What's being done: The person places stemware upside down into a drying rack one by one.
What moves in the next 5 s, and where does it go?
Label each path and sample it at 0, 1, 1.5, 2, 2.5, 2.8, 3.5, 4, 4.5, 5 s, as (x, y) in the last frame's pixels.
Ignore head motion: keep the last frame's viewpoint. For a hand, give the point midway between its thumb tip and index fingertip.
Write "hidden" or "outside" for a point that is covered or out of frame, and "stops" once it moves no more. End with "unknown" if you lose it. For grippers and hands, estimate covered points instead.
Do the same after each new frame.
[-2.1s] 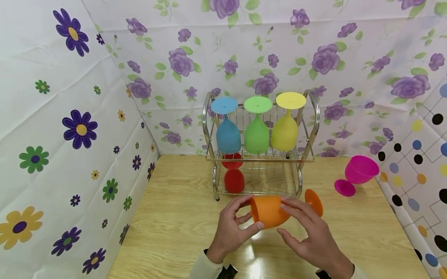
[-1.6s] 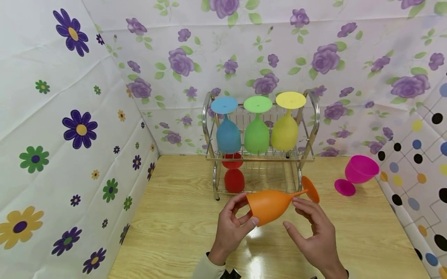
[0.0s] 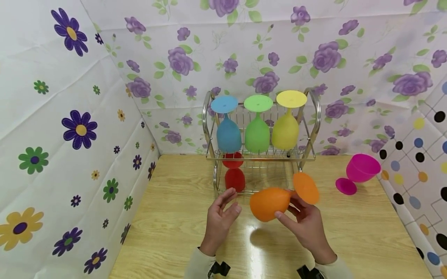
orange plastic goblet: (278, 201) (263, 190) (258, 184) (256, 175) stops
left hand: (234, 195) (214, 178) stops
right hand: (277, 199) (259, 189) (255, 182) (253, 173) (253, 174) (252, 176) (262, 175) (290, 177) (330, 175) (355, 173)

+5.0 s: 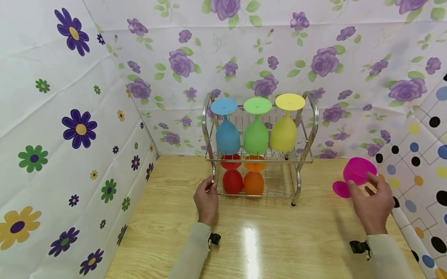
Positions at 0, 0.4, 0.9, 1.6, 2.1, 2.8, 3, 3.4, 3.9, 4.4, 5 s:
magenta plastic goblet: (356, 174) (356, 174) (357, 175) (355, 176) (352, 178) (333, 190) (325, 194) (302, 203) (286, 212) (282, 221) (278, 215)
left hand: (212, 178) (213, 178) (212, 178) (212, 178) (209, 180) (218, 189) (223, 193) (239, 201) (257, 209) (265, 213) (259, 210)
right hand: (352, 176) (363, 174) (360, 173) (352, 172) (350, 176) (332, 186) (323, 191) (299, 202) (283, 212) (271, 223) (275, 220)

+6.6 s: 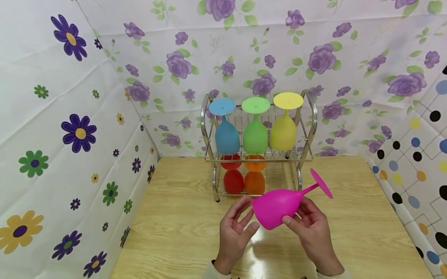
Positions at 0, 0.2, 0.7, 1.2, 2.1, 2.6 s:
magenta plastic goblet: (284, 205) (285, 203) (287, 198) (286, 194) (282, 186) (282, 178)
left hand: (249, 207) (241, 203) (222, 191) (214, 184) (213, 178) (213, 178)
right hand: (283, 203) (283, 203) (286, 196) (283, 192) (279, 184) (279, 176)

